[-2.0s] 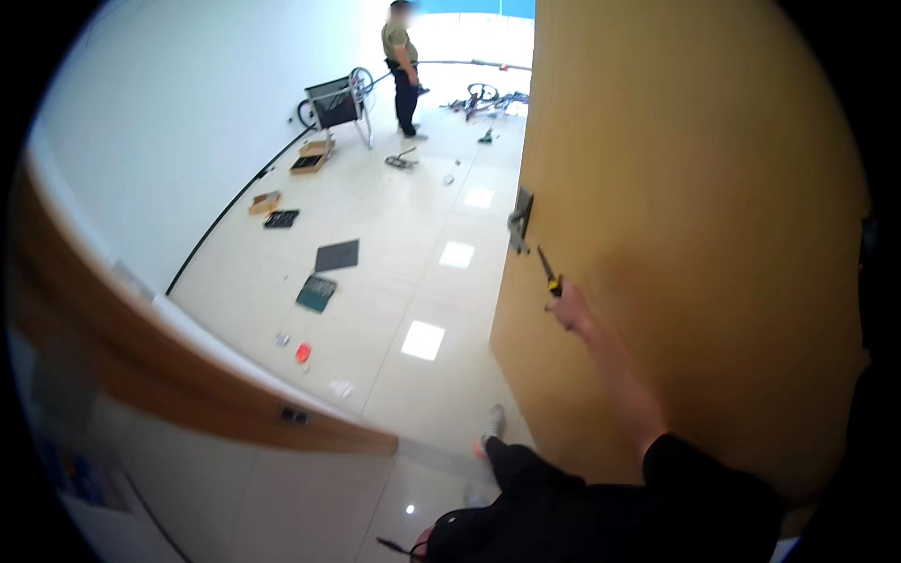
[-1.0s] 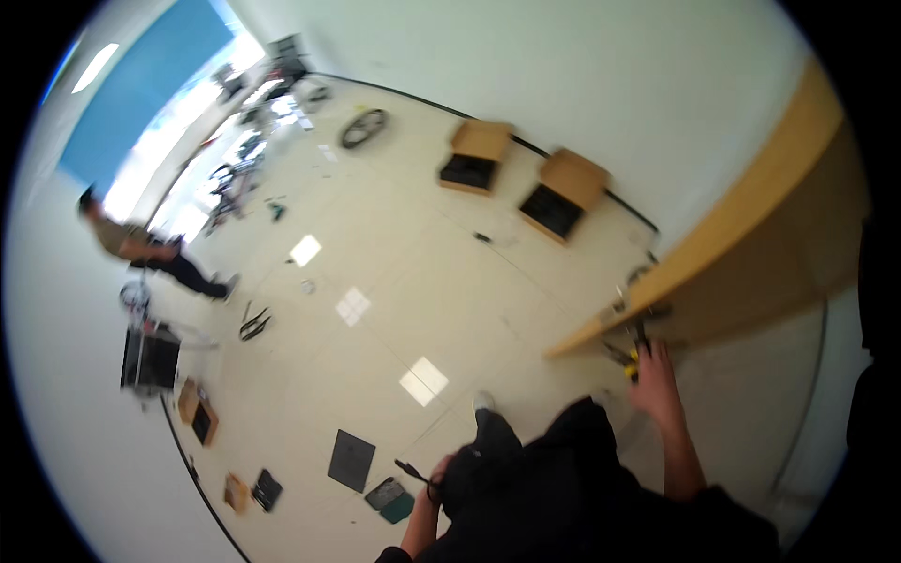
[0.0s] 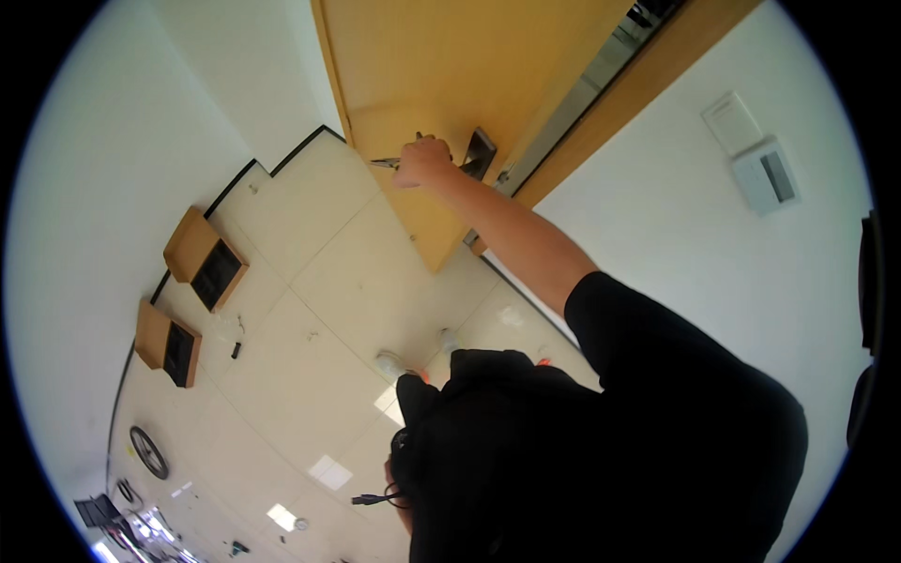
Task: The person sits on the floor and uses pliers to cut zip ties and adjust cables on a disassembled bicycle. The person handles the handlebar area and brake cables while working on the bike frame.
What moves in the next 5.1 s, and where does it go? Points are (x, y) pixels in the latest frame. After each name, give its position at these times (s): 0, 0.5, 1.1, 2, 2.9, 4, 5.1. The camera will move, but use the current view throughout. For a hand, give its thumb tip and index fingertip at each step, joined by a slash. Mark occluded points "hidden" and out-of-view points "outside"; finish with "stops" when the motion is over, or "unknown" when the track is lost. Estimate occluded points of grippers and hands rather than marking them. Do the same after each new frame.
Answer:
yellow and black needle-nose pliers: (393, 163) (479, 158) (490, 119) (401, 351) (152, 377) (124, 458) (113, 490)
wooden door: (450, 91) (463, 93) (494, 137) (513, 101) stops
left hand: (377, 456)/(398, 440) (376, 459)/(397, 446) (401, 493)/(417, 473) (336, 494)/(353, 479) (289, 469)/(282, 452) (171, 520)/(168, 509) (143, 550)/(142, 545)
right hand: (408, 174)/(418, 165) (499, 155)/(503, 145) (504, 125)/(506, 115) (411, 372)/(410, 359) (158, 384)/(162, 383) (124, 458)/(125, 454) (115, 492)/(114, 490)

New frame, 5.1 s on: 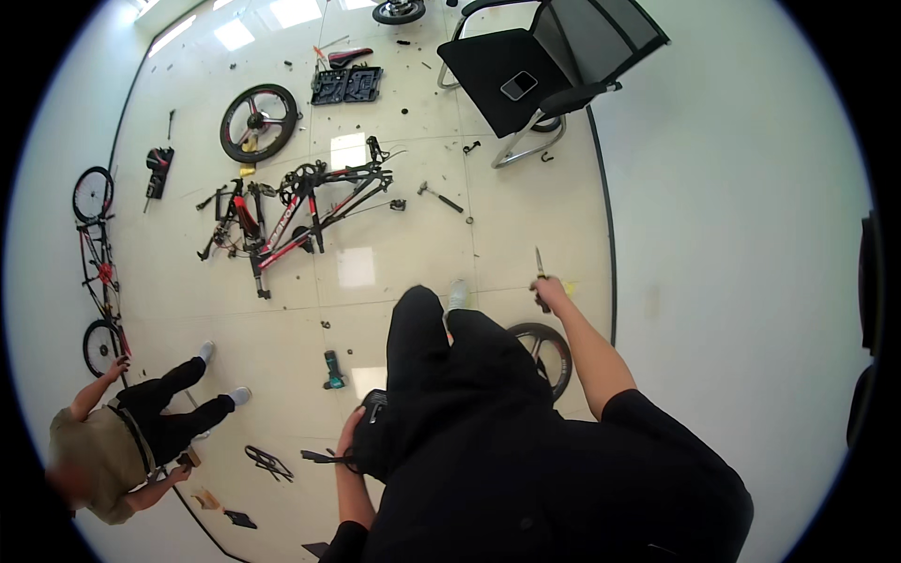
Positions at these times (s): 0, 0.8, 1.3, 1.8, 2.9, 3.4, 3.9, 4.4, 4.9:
yellow and black needle-nose pliers: (541, 277) (450, 52) (465, 10) hidden (318, 76) (327, 155) (340, 169) (351, 167) (352, 174)
black and red bicycle frame with fork: (298, 218) (298, 218) (298, 218) (298, 218) (298, 218) (310, 212) (312, 209) stops
left hand: (361, 409)/(376, 406) (387, 259)/(396, 255) (548, 133)/(543, 125) (587, 100)/(593, 119) (452, 180)/(454, 190) (377, 176)/(382, 178) (369, 178)/(377, 176) (369, 177)/(372, 179) (359, 202)/(361, 202)
right hand: (533, 285)/(536, 289) (456, 60)/(460, 62) (470, 11)/(477, 11) (470, 8)/(478, 11) (329, 69)/(330, 73) (337, 152)/(336, 155) (350, 156)/(349, 160) (356, 158)/(358, 155) (350, 169)/(361, 165)

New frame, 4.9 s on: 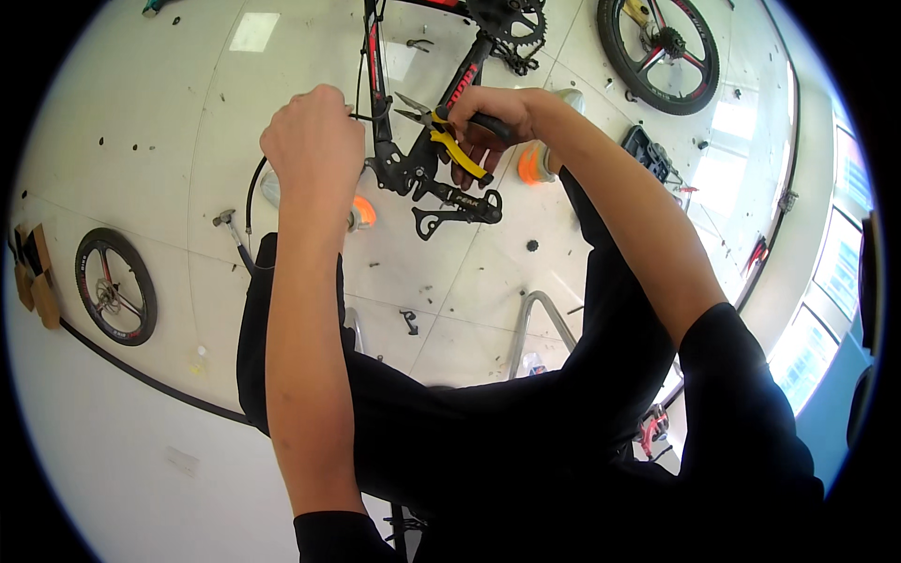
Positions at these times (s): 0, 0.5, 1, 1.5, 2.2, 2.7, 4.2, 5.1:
yellow and black needle-nose pliers: (438, 128) (401, 125) (405, 126) (402, 130) (431, 124) (478, 147) hidden (647, 157)
black and red bicycle frame with fork: (427, 17) (432, 14) (437, 26) (428, 33) (444, 25) (502, 3) outside (527, 16)
left hand: (331, 123)/(329, 126) (350, 139)/(345, 143) (348, 137)/(343, 143) (372, 162)/(363, 164) (368, 157)/(354, 169) (410, 188)/(398, 192) (455, 209)/(448, 188) (436, 172)/(403, 171)
right hand: (456, 132)/(452, 163) (421, 129)/(404, 168) (422, 142)/(419, 165) (406, 146)/(411, 163) (455, 137)/(459, 151) (506, 158)/(507, 170) (481, 76)/(484, 73) (629, 173)/(616, 163)

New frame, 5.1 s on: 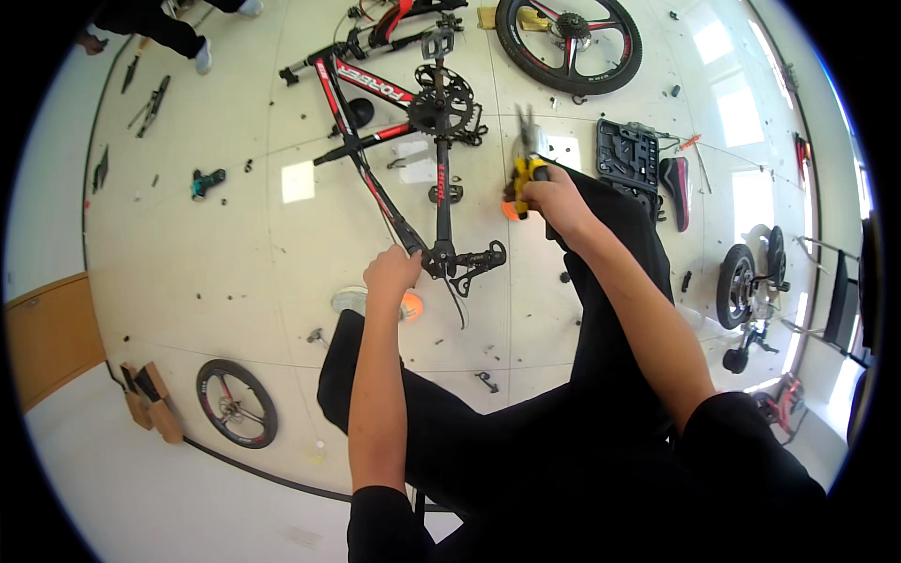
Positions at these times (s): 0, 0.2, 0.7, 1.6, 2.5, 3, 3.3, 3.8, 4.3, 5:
yellow and black needle-nose pliers: (527, 162) (550, 143) (540, 125) (522, 117) (533, 124) (489, 155) (581, 210) (683, 210) (662, 211) (665, 225)
black and red bicycle frame with fork: (394, 134) (410, 135) (443, 131) (367, 144) (323, 343) stops
black handlebar with cables and red lock loop: (387, 11) (387, 11) (387, 11) (387, 11) (365, 94) (363, 126) stops
left hand: (419, 255)/(402, 262) (432, 251)/(416, 252) (513, 235)/(480, 230) (387, 225)/(377, 244) (298, 419)/(291, 423) (256, 359)/(260, 333) (409, 354)/(364, 339) (443, 355)/(428, 339) (475, 425)/(462, 406) (376, 442)/(369, 427)
right hand: (515, 184)/(511, 183) (536, 163)/(528, 169) (530, 132)/(519, 137) (510, 133)/(504, 137) (512, 140)/(505, 144) (481, 175)/(474, 182) (571, 213)/(557, 217) (686, 196)/(670, 196) (675, 197)/(655, 197) (678, 208)/(653, 212)

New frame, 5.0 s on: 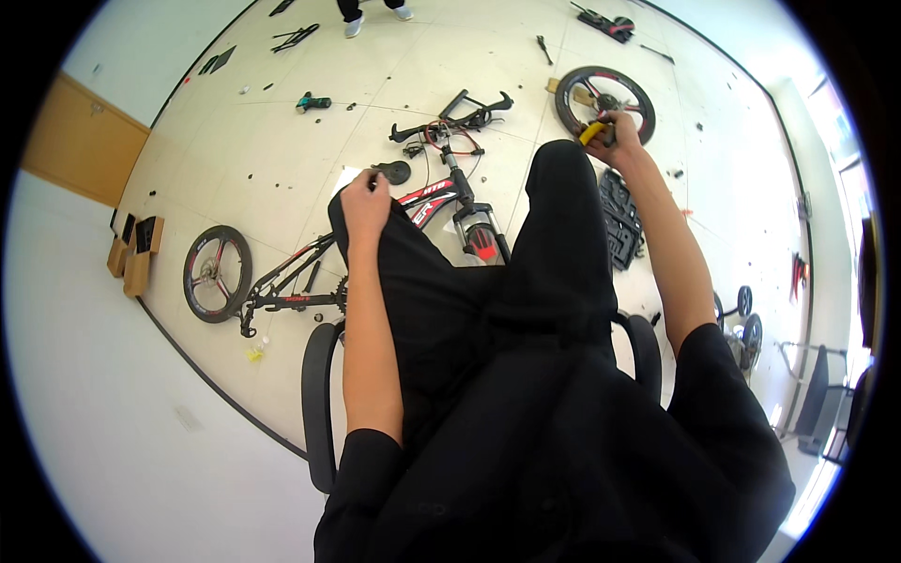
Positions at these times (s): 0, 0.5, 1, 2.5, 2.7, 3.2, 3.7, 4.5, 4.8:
yellow and black needle-nose pliers: (597, 129) (636, 91) (518, 145) (534, 179) (535, 181) (535, 178) (538, 181) (537, 191) (543, 192)
black handlebar with cables and red lock loop: (450, 122) (450, 122) (465, 112) (547, 177) stops
left hand: (382, 174)/(381, 172) (386, 138)/(388, 142) (430, 129)/(426, 115) (518, 187)/(513, 191) (522, 187)/(517, 191) (523, 187)/(518, 190) (525, 191)/(521, 194) (507, 187)/(506, 189) (515, 182)/(516, 183)
right hand: (601, 115)/(589, 122) (631, 98)/(616, 90) (519, 153)/(522, 160) (538, 183)/(537, 191) (539, 185)/(537, 193) (538, 183)/(539, 189) (542, 184)/(541, 192) (540, 196)/(547, 200) (545, 193)/(546, 199)

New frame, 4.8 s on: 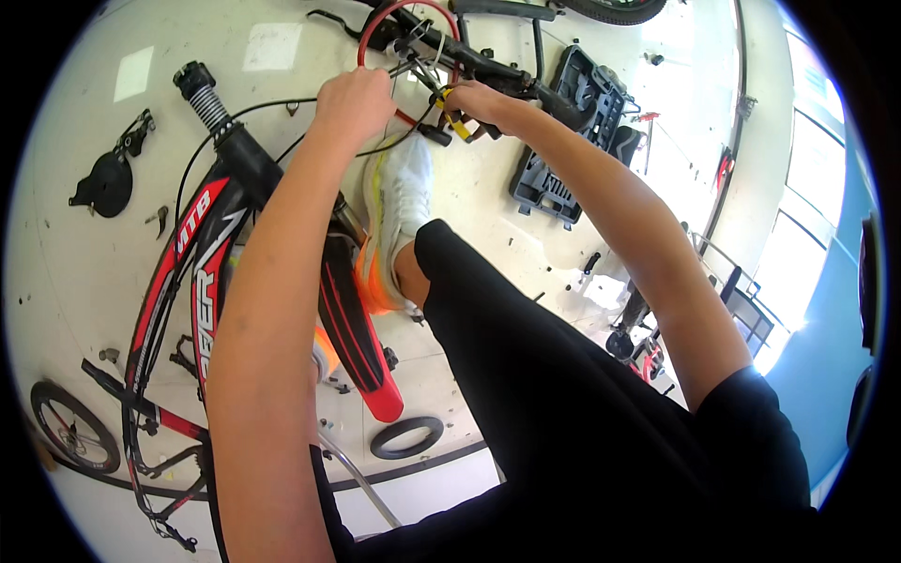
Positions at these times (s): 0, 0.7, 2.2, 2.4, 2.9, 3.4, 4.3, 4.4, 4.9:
left hand: (378, 97)/(377, 91) (405, 90)/(397, 93) (428, 85)/(428, 84) (427, 86)/(428, 84) (427, 85)/(427, 85) (427, 85)/(424, 88) (434, 95)/(421, 103) (434, 102)/(419, 112) (433, 106)/(413, 122)
right hand: (452, 107)/(449, 111) (475, 117)/(461, 126) (473, 108)/(458, 121) (472, 113)/(459, 124) (472, 112)/(460, 125) (467, 110)/(461, 121) (461, 124)/(459, 125) (462, 128)/(460, 129) (467, 130)/(459, 133)

